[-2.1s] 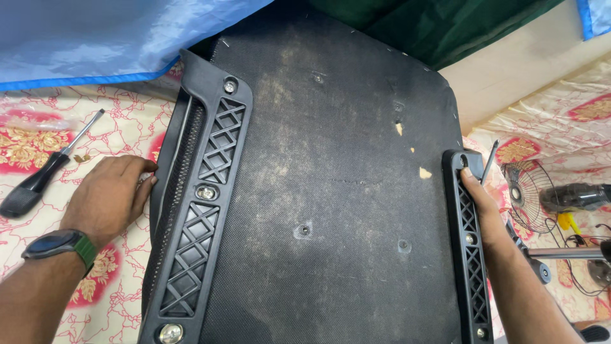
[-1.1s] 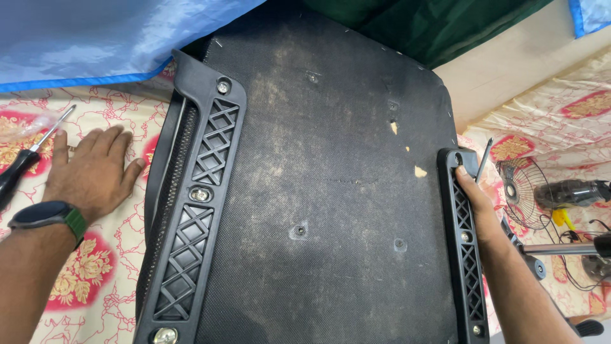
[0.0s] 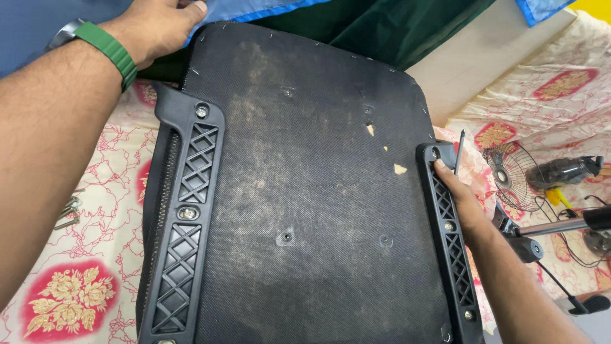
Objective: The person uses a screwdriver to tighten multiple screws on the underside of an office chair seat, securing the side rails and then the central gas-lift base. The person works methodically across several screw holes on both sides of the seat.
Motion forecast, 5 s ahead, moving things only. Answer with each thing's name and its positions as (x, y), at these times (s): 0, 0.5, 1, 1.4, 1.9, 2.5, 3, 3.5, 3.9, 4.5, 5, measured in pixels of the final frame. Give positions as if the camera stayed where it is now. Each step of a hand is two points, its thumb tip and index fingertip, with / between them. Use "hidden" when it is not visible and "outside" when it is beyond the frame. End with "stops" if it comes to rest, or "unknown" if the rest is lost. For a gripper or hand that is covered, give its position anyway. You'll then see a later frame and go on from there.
black office chair seat with armrests: (313, 189) (311, 189) (303, 186) (302, 181) (305, 186) (314, 194) (317, 193) (320, 189) (318, 191) (314, 191) (309, 182)
black-handled screwdriver: (456, 169) (455, 167) (464, 162) (460, 164) (456, 169) (447, 169) (488, 162) (495, 177) (486, 181) (473, 203) (439, 208)
left hand: (204, 8)/(197, 4) (228, 25)/(225, 17) (226, 22)/(224, 43) (227, 15)/(220, 11) (265, 67)/(219, 22) (363, 211)/(346, 153) (250, 212)/(163, 186) (246, 193)/(174, 189) (246, 202)/(175, 189) (355, 233)/(326, 173) (399, 256)/(396, 203)
right hand: (438, 164)/(419, 183) (435, 161)/(416, 178) (441, 153)/(424, 166) (438, 154)/(419, 167) (441, 161)/(430, 187) (428, 175)/(422, 183) (471, 158)/(453, 166) (460, 180)/(477, 197) (457, 184)/(464, 198) (455, 208)/(443, 207) (424, 213)/(410, 208)

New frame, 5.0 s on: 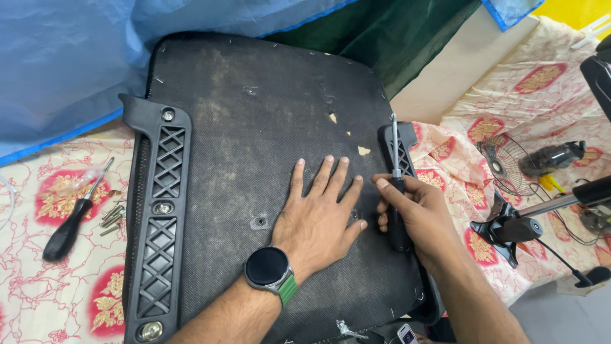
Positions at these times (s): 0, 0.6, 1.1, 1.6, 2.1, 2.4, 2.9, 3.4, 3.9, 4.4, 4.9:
black-handled screwdriver: (396, 180) (466, 167) (483, 161) (481, 174) (482, 167) (481, 165) (436, 160) (345, 158) (304, 144) (279, 158) (276, 150)
gas-lift chair base with mounting plate: (544, 207) (544, 207) (544, 207) (518, 217) (526, 222) (547, 219) (535, 195) (464, 130) (388, 99) (342, 115) (333, 112)
left hand: (362, 225)/(356, 178) (465, 205)/(445, 176) (480, 184)/(464, 171) (484, 185)/(463, 184) (488, 176)/(467, 176) (487, 177)/(466, 178) (449, 192)/(415, 181) (371, 203)/(331, 209) (319, 202)/(306, 189) (279, 207)/(284, 193) (274, 200)/(280, 186)
right hand: (382, 185)/(373, 184) (471, 163)/(454, 162) (534, 173)/(535, 176) (524, 188)/(521, 201) (535, 201)/(534, 211) (579, 191)/(573, 203) (584, 141)/(590, 156) (516, 49)/(520, 69) outside/(432, 21) (354, 18)/(370, 53) (337, 17)/(353, 48)

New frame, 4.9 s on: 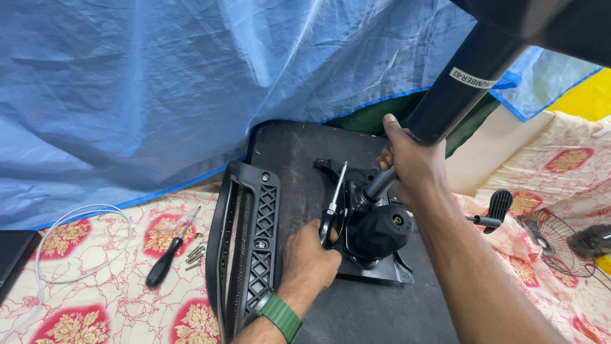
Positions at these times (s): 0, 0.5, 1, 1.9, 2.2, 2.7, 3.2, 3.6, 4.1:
black-handled screwdriver: (330, 211) (331, 212) (338, 214) (335, 216) (340, 226) (338, 230) (338, 233) (336, 229) (341, 234)
gas-lift chair base with mounting plate: (382, 183) (379, 182) (380, 180) (379, 181) (382, 180) (386, 179) (392, 176) stops
left hand: (327, 254)/(333, 242) (330, 254)/(334, 243) (340, 253)/(337, 245) (339, 256)/(323, 248) (350, 273)/(321, 222) (345, 277)/(323, 222) (344, 278)/(323, 224) (345, 274)/(321, 228) (351, 276)/(326, 229)
right hand: (386, 116)/(399, 137) (386, 114)/(397, 134) (385, 115)/(397, 134) (387, 117)/(397, 133) (380, 120)/(394, 145) (378, 157)/(383, 152) (401, 259)/(401, 249) stops

